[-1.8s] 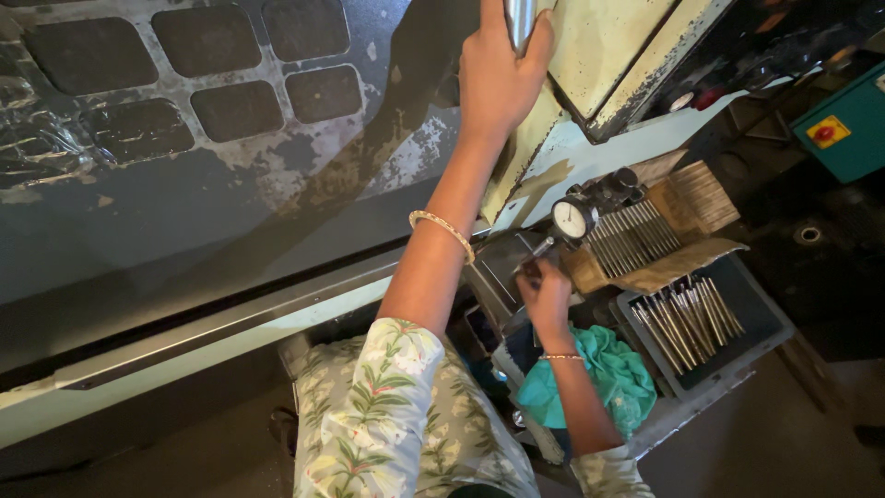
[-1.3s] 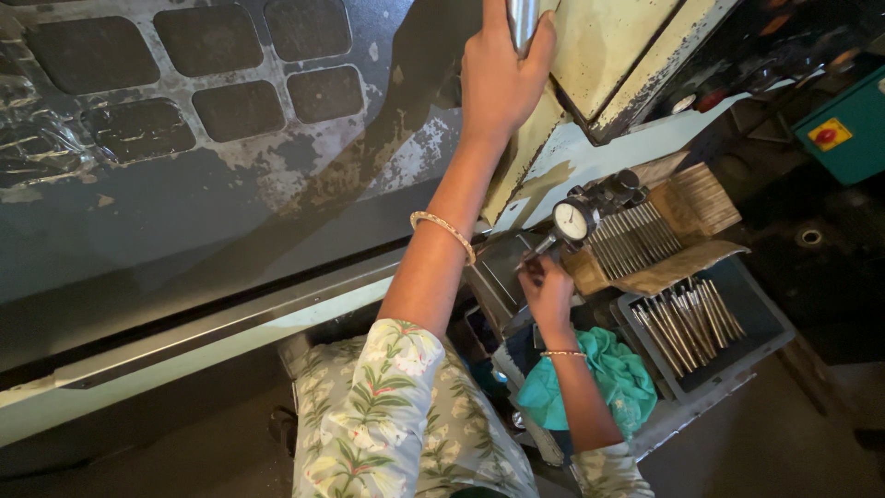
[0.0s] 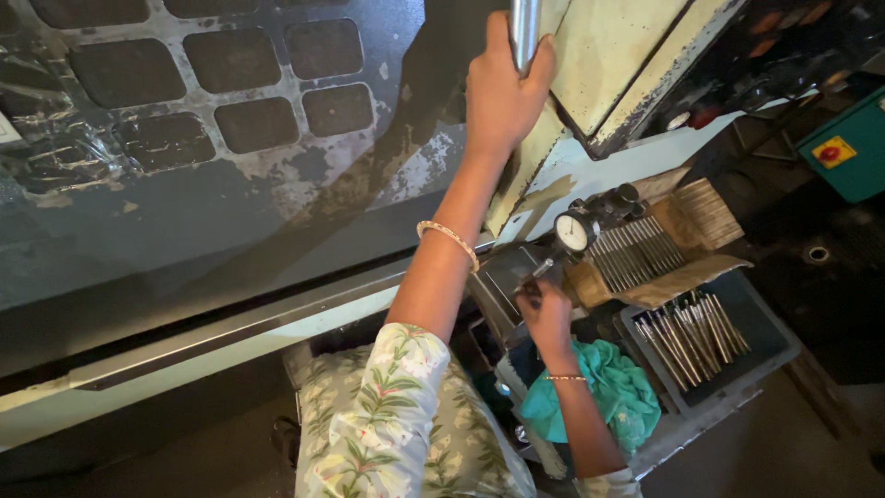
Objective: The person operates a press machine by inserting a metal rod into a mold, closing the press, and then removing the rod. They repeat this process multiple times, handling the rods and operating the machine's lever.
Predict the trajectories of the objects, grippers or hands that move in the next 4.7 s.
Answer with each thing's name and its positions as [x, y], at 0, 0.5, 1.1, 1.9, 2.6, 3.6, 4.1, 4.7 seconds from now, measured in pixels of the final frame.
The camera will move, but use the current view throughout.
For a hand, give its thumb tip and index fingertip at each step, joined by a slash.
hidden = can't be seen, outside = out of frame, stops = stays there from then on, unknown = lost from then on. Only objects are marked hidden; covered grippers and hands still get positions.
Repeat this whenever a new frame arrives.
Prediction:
right hand: [520, 295]/[527, 285] [518, 294]/[530, 278] [517, 285]/[530, 281] [521, 280]/[527, 271] [523, 277]/[530, 272] [518, 293]/[521, 283] [520, 281]/[525, 271] [522, 274]/[526, 265]

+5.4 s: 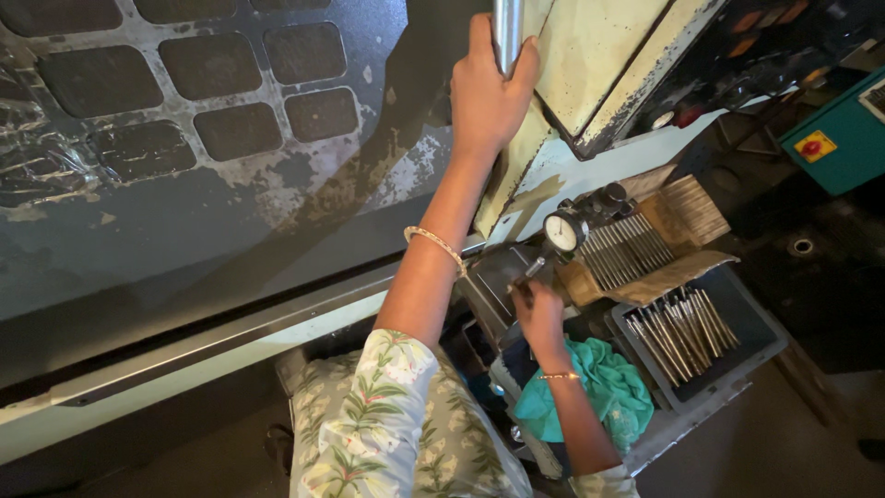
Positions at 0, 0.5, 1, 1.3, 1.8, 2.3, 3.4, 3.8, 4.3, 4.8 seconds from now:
machined steel rod: [527, 274] [527, 267] [529, 264] [529, 266] [557, 283] [632, 357] [614, 391] [597, 364] [543, 365] [534, 372]
notched metal gauge plate: hidden hidden hidden hidden hidden [539, 347] [531, 341] [550, 351] [523, 360] [524, 359]
left hand: [531, 41]/[502, 34] [532, 41]/[504, 35] [532, 42]/[504, 36] [534, 41]/[505, 37] [535, 38]/[508, 25] [532, 116]/[506, 87] [537, 353]/[536, 337] [540, 344]/[540, 340] [517, 335]/[529, 349] [517, 338]/[525, 347]
right hand: [513, 290]/[519, 285] [513, 280]/[519, 270] [514, 276]/[520, 268] [513, 277]/[518, 267] [548, 292]/[552, 282] [626, 357]/[620, 353] [611, 390]/[603, 383] [596, 370]/[594, 357] [548, 370]/[552, 359] [545, 376]/[544, 366]

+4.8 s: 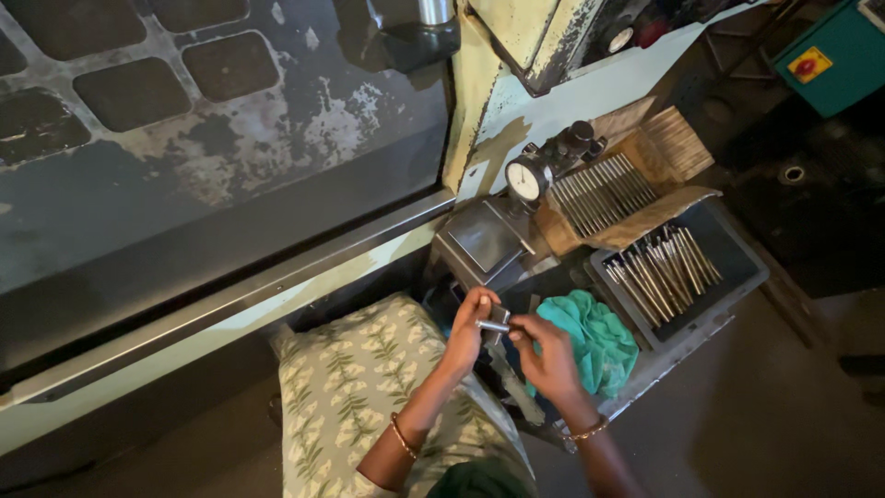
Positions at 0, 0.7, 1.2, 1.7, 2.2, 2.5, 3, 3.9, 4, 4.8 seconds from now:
machined steel rod: [503, 329] [526, 337] [582, 336] [588, 336] [584, 324] [541, 320] [436, 333] [424, 336] stops
notched metal gauge plate: [496, 317] [517, 328] [514, 320] [512, 311] [510, 303] stops
notched metal gauge plate: [551, 301] [551, 301] [551, 301] [551, 301] [546, 306] [508, 324] [410, 331] stops
left hand: [487, 296]/[497, 305] [523, 307]/[526, 318] [510, 313]/[508, 295] [542, 320]/[532, 301] [540, 316]/[540, 305] [489, 305]/[493, 312] [408, 312]/[416, 322] [398, 310]/[409, 322] stops
right hand: [514, 332]/[513, 322] [514, 344]/[522, 353] [581, 321]/[564, 317] [581, 326]/[566, 327] [577, 324]/[569, 316] [533, 329]/[539, 315] [442, 339]/[440, 323] [429, 340]/[437, 328] stops

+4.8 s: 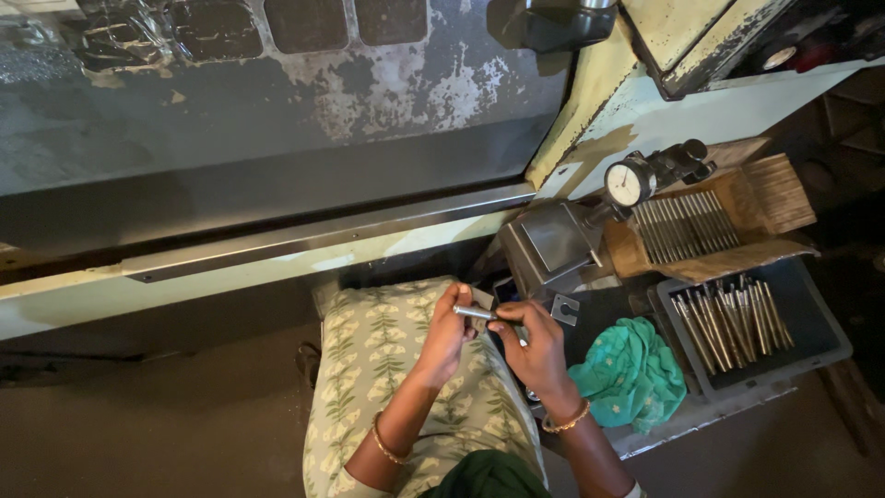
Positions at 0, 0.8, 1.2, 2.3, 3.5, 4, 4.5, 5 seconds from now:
machined steel rod: [487, 315] [512, 321] [636, 309] [693, 236] hidden hidden hidden hidden
notched metal gauge plate: [478, 304] [513, 312] [537, 307] [600, 327] [600, 327] [600, 327] hidden hidden
steel rod with stepped tip: hidden hidden hidden hidden [774, 333] [736, 165] outside outside
left hand: [465, 285]/[473, 302] [503, 289]/[508, 304] [527, 289]/[531, 297] [495, 315]/[500, 307] outside [548, 72]/[560, 5] outside outside
right hand: [493, 322]/[506, 313] [511, 334]/[523, 322] [613, 304]/[622, 301] [697, 230]/[702, 212] [770, 338]/[777, 332] [755, 180]/[767, 158] outside outside

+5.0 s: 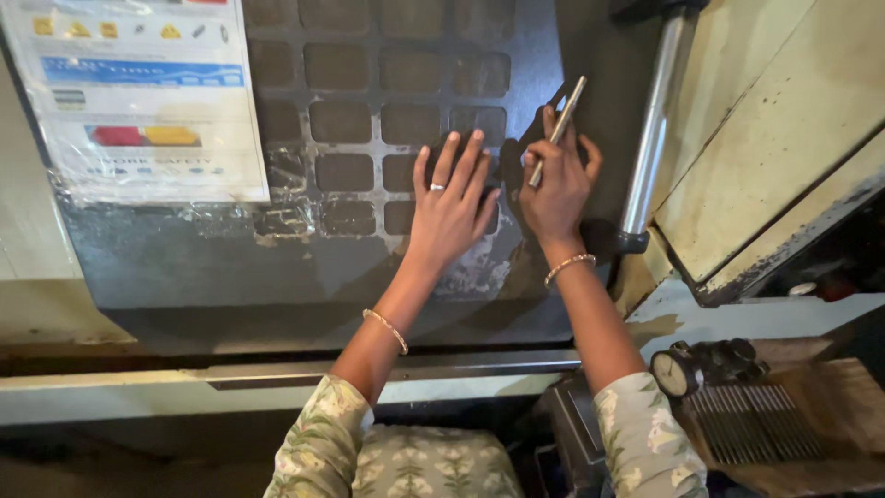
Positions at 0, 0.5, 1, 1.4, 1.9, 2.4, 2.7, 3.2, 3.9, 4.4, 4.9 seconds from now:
left hand: [495, 193]/[481, 153] [495, 190]/[480, 147] [494, 189]/[480, 148] [494, 189]/[480, 148] [495, 188]/[481, 149] [495, 190]/[482, 149] [492, 206]/[479, 147] [490, 206]/[476, 146] [482, 205]/[475, 146] stops

